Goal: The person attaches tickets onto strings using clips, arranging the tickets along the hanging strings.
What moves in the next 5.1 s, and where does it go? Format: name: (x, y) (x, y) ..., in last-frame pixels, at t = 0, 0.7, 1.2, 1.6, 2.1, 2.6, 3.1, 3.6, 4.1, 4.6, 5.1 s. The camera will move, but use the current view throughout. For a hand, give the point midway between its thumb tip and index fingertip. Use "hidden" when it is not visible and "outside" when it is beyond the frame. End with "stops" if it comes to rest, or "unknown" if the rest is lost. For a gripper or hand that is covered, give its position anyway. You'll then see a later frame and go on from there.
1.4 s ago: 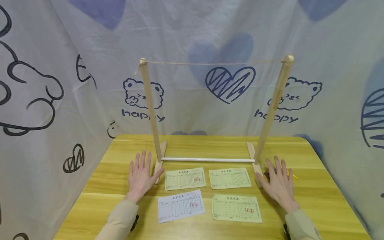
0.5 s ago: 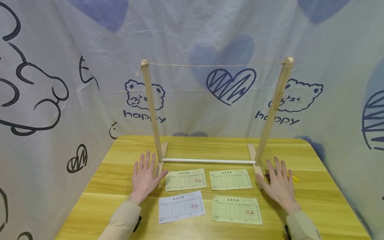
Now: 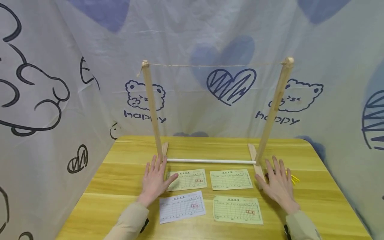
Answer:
pale yellow ticket with red stamp: (187, 180) (187, 180) (187, 180) (189, 180) (188, 180) (187, 180) (187, 179) (186, 179) (186, 176) (184, 169) (181, 169)
left hand: (172, 162) (188, 166) (193, 170) (192, 174) (190, 174) (189, 173) (189, 173) (189, 172) (186, 169) (183, 162) (180, 159)

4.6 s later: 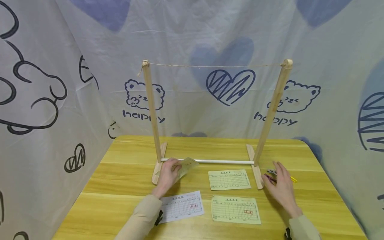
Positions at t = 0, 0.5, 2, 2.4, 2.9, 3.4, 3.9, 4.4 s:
pale yellow ticket with red stamp: (182, 169) (180, 169) (177, 162) (177, 161) (177, 161) (178, 160) (178, 158) (179, 155)
maroon clothespin: (271, 179) (271, 179) (270, 178) (270, 178) (270, 178) (271, 175) (270, 168) (268, 160)
left hand: (181, 162) (179, 159) (173, 154) (172, 152) (172, 151) (172, 151) (173, 148) (172, 145)
right hand: (263, 166) (265, 168) (267, 177) (268, 178) (268, 178) (266, 175) (265, 168) (266, 159)

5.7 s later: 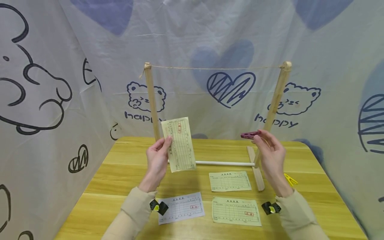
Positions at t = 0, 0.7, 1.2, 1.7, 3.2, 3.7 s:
pale yellow ticket with red stamp: (179, 145) (176, 139) (175, 132) (173, 123) (170, 106) (169, 103)
maroon clothespin: (250, 135) (240, 116) (234, 97) (225, 80) (197, 58) (187, 54)
left hand: (171, 135) (168, 130) (166, 122) (163, 114) (160, 98) (160, 95)
right hand: (252, 133) (241, 112) (236, 93) (226, 77) (199, 53) (189, 48)

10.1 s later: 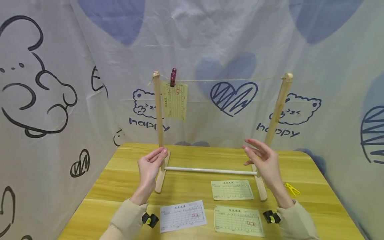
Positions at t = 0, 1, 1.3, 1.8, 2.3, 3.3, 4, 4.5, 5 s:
left hand: (165, 147) (182, 184) (184, 190) (185, 196) (184, 199) (184, 200) (183, 201) (183, 201) (183, 197)
right hand: (242, 144) (262, 184) (262, 184) (259, 186) stops

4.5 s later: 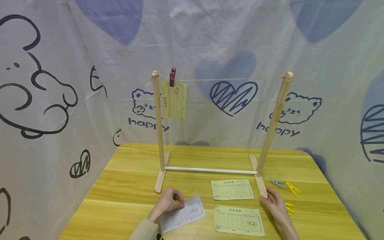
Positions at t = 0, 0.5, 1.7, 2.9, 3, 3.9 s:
white ticket with red stamp: (182, 214) (182, 211) (181, 155) (177, 138) (177, 138) (179, 136)
yellow clothespin: (289, 207) (289, 207) (289, 207) (286, 204) (286, 204) (273, 180)
left hand: (183, 200) (183, 196) (175, 151) (171, 134) (172, 134) (173, 131)

